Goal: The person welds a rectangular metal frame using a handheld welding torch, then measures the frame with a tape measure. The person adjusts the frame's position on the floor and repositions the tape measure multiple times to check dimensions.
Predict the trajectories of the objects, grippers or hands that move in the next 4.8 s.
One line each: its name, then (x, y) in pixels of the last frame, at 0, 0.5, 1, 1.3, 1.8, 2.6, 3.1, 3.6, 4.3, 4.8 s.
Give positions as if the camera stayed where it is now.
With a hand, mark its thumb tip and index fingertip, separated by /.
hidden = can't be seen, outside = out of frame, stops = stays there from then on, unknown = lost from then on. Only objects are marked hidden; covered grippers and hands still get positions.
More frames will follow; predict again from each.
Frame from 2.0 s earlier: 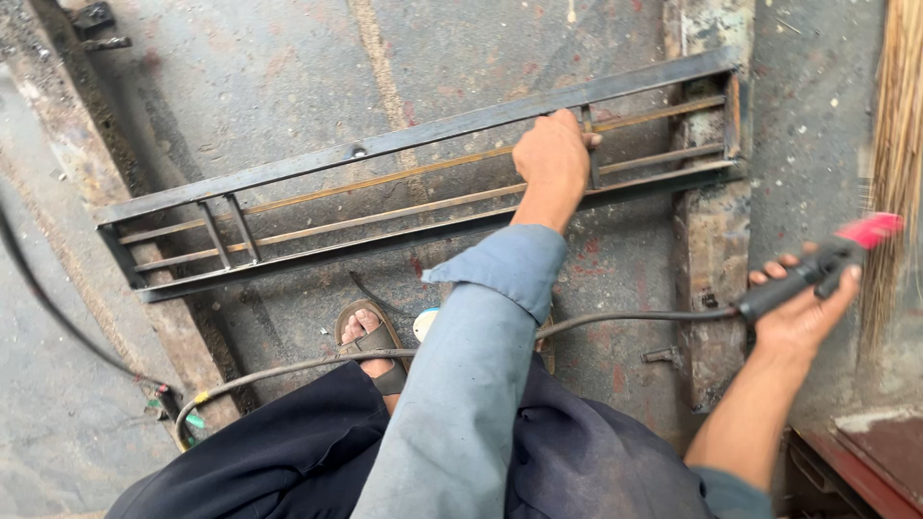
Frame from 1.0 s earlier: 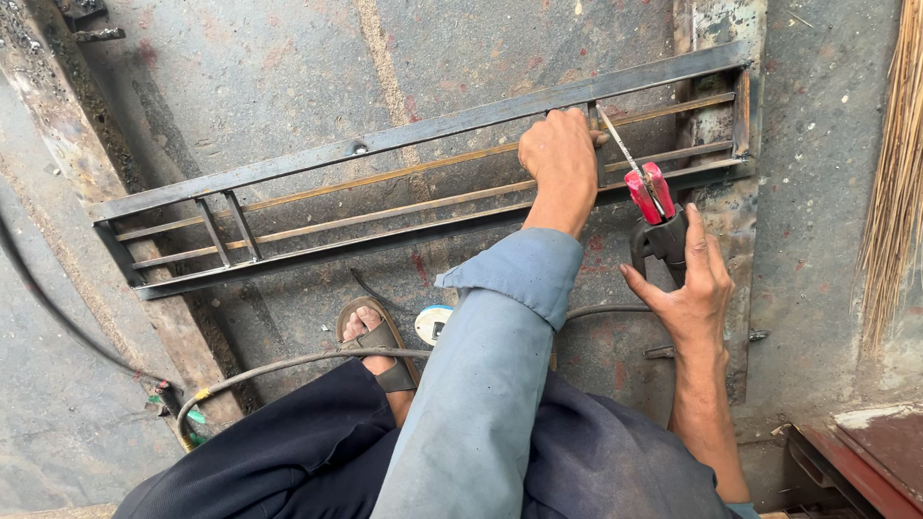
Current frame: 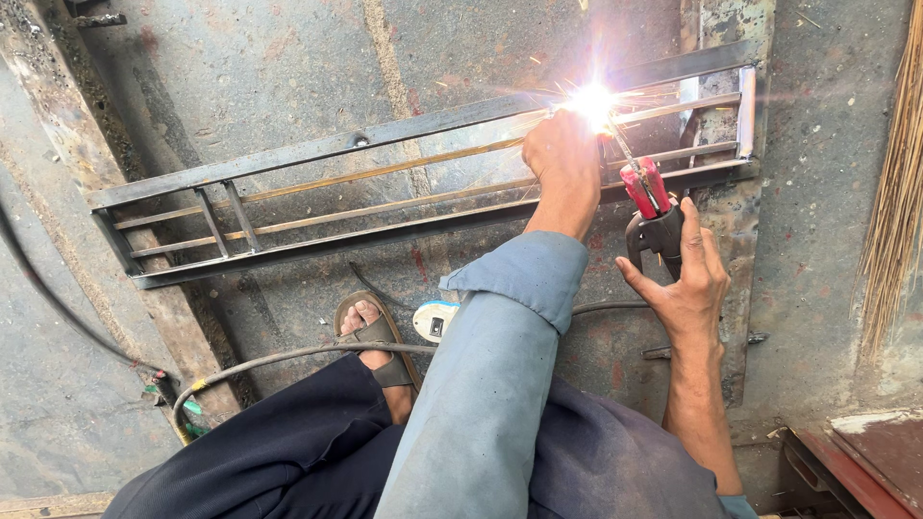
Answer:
rectangular metal frame: (428, 166) (431, 165) (429, 166) (429, 166) (392, 190) (370, 204) (412, 222) (431, 234) (431, 224) (424, 235)
red and black welding torch: (658, 223) (818, 248) (813, 259) (804, 259) (780, 292) (780, 292) (780, 292) (841, 322) (754, 270) (727, 244)
left hand: (597, 141)/(575, 148) (604, 134)/(574, 146) (645, 197)/(592, 221) (555, 235)/(539, 247) (522, 217)/(515, 207) (537, 217)/(525, 207) (534, 215)/(520, 215) (523, 227)/(503, 244) (498, 217)/(488, 233) (491, 224)/(483, 240)
right hand: (616, 262)/(688, 200) (748, 262)/(839, 247) (822, 251)/(812, 245) (855, 260)/(817, 254) (621, 212)/(630, 211) (571, 188)/(591, 187) (879, 335)/(829, 335) (882, 298)/(828, 283) (751, 309)/(775, 209) (755, 284)/(760, 206)

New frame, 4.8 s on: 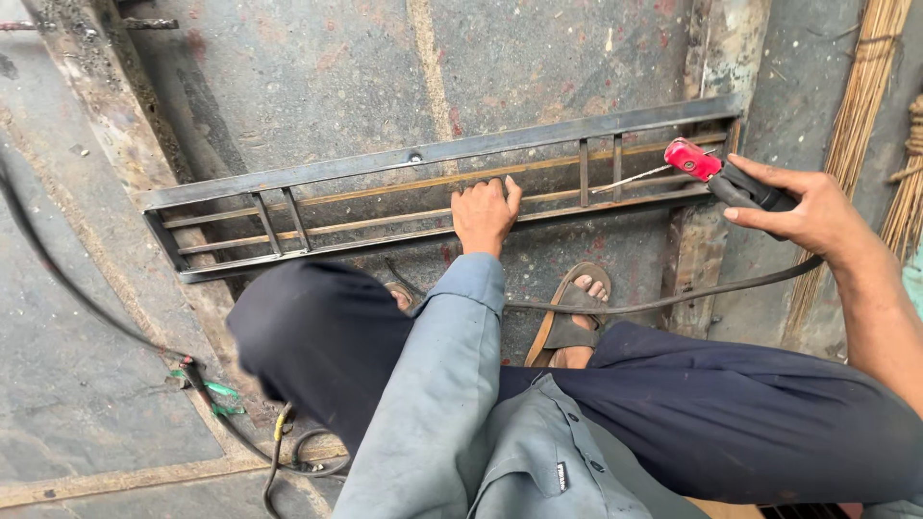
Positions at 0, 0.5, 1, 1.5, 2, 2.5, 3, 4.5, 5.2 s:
red and black welding torch: (728, 179) (726, 186) (714, 184) (706, 184) (705, 184) (712, 179) (704, 180) (705, 189) (744, 182)
right hand: (732, 219)/(734, 162) (725, 225)/(725, 168) (713, 224)/(713, 168) (709, 225)/(710, 169) (709, 223)/(709, 168) (713, 217)/(716, 162) (710, 220)/(710, 167) (713, 226)/(712, 178) (750, 213)/(752, 166)

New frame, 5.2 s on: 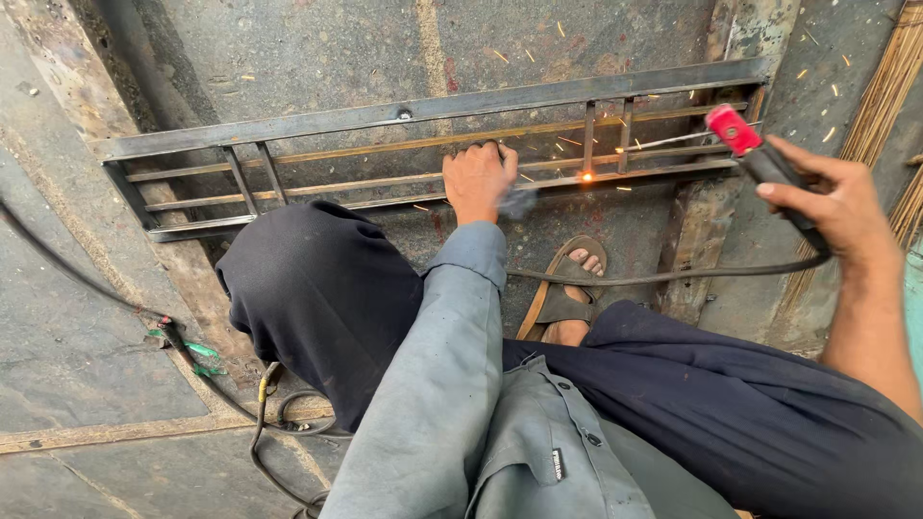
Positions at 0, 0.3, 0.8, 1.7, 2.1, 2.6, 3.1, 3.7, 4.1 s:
rectangular metal frame: (440, 150) (440, 148) (441, 147) (439, 145) (438, 145) (437, 140) (421, 142) (439, 119) (464, 140)
red and black welding torch: (761, 161) (768, 166) (757, 172) (750, 168) (751, 167) (777, 157) (864, 148) (813, 107) hidden
left hand: (500, 145)/(490, 161) (500, 144)/(491, 161) (499, 143)/(490, 159) (498, 141)/(487, 158) (498, 142)/(487, 157) (499, 136)/(488, 153) (502, 134)/(483, 154) (355, 196)/(329, 177) (387, 216)/(374, 181)
right hand: (760, 193)/(767, 141) (772, 200)/(779, 152) (760, 205)/(764, 157) (751, 201)/(759, 153) (753, 198)/(760, 156) (786, 183)/(787, 150) (871, 142)/(881, 119) (854, 81)/(843, 85) (675, 178)/(679, 167)

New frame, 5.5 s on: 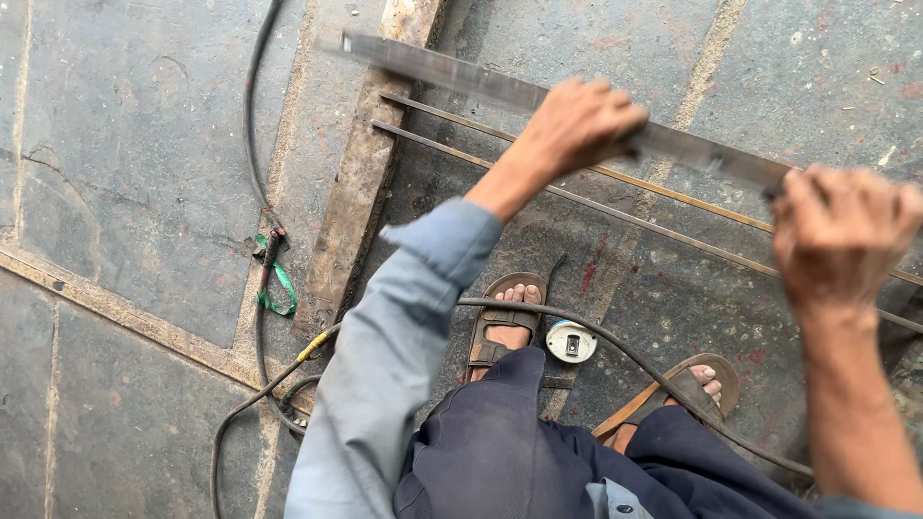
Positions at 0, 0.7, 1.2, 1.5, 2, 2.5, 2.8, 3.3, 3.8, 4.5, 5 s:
rectangular metal frame: (649, 140) (679, 119) (719, 112) (719, 112) (719, 112) (719, 112) (719, 112) (699, 134) (684, 166) (672, 179) (689, 213)
thin rusty metal rod: (656, 189) (656, 189) (656, 189) (655, 240) (706, 123) (710, 144) stops
thin brown metal rod: (649, 226) (649, 226) (649, 226) (656, 248) (704, 136) (701, 162) stops
left hand: (640, 154)/(626, 126) (662, 60)/(667, 31) (638, 189)/(664, 150) (575, 207)/(584, 201) (612, 128)/(593, 96) (625, 161)/(612, 132) (519, 126)/(524, 136) (545, 126)/(544, 144) (541, 136)/(544, 158) (557, 191)/(568, 206) (561, 237)/(579, 261)
right hand: (789, 198)/(801, 192) (791, 126)/(808, 105) (692, 249)/(718, 203) (728, 278)/(746, 267) (760, 165)/(804, 150) (732, 180)/(769, 165) (845, 194)/(811, 194) (795, 221)/(770, 222) (774, 217)/(774, 234) (677, 134)/(690, 103) (675, 177)/(674, 145)

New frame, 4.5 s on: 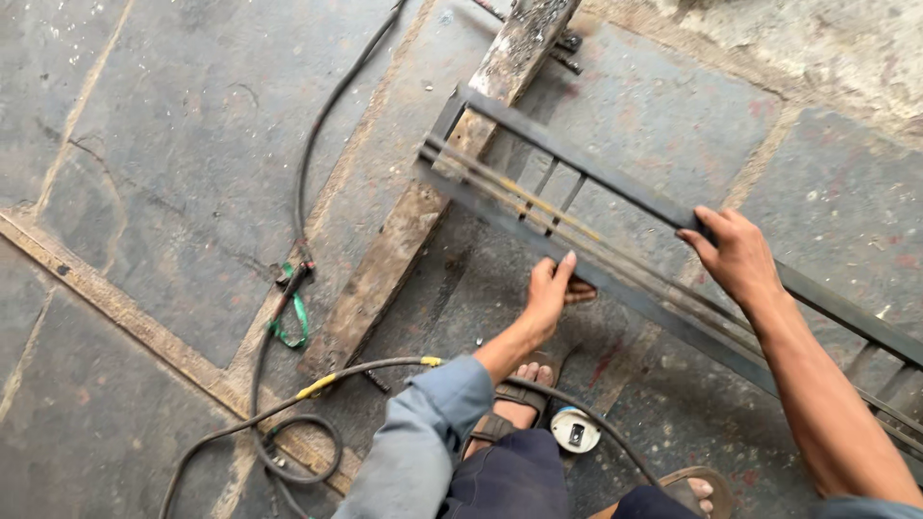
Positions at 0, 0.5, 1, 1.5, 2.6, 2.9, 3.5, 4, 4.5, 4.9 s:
rectangular metal frame: (671, 271) (679, 303) (669, 305) (672, 311) (724, 344) (740, 356) (716, 333) stops
thin rusty metal rod: (649, 274) (649, 274) (649, 274) (679, 324) (712, 347) (712, 347) (672, 319) (678, 312) (743, 319) (743, 319)
thin brown metal rod: (643, 288) (643, 288) (643, 288) (643, 288) (643, 288) (643, 288) (643, 288) (643, 288) (643, 288) (653, 326)
left hand: (568, 255)/(573, 271) (564, 296)/(573, 321) (564, 298)/(556, 314) (632, 298)/(634, 286) (667, 261)/(643, 242) (674, 262)/(659, 240) (621, 288)/(624, 283) (621, 281)/(632, 279) (628, 293)/(642, 282) (631, 314)/(640, 303)
right hand: (680, 235)/(695, 213) (671, 270)/(675, 243) (686, 285)/(703, 254) (716, 348)/(728, 350) (720, 403)/(688, 402) (726, 404)/(680, 400) (728, 372)/(733, 362) (732, 361)/(742, 358) (740, 377)/(748, 366) (740, 389)/(750, 380)

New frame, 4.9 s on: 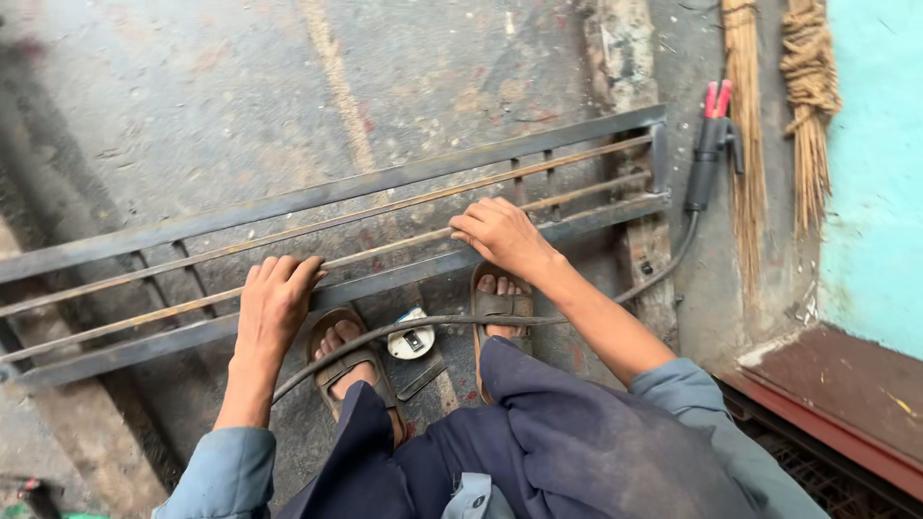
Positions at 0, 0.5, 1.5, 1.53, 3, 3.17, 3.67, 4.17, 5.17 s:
thin rusty metal rod: (349, 218) (349, 218) (350, 224) (350, 224) (355, 255) stops
thin brown metal rod: (353, 258) (398, 234) (356, 264) stops
blue and white tape measure: (411, 337) (411, 337) (411, 337) (411, 337) (382, 354) (384, 376) (507, 306) (547, 303) (600, 387)
left hand: (320, 274)/(317, 258) (306, 270)/(310, 248) (311, 244)/(313, 220) (308, 244)/(314, 221) (330, 358)/(325, 347) (319, 350)/(324, 340) (468, 279)/(457, 263) (544, 311)/(533, 288) (564, 268)/(564, 250)
right hand: (454, 238)/(454, 223) (461, 230)/(453, 218) (477, 200)/(476, 185) (478, 200)/(477, 185) (376, 354)/(358, 340) (389, 405)/(368, 360) (481, 335)/(486, 290) unknown

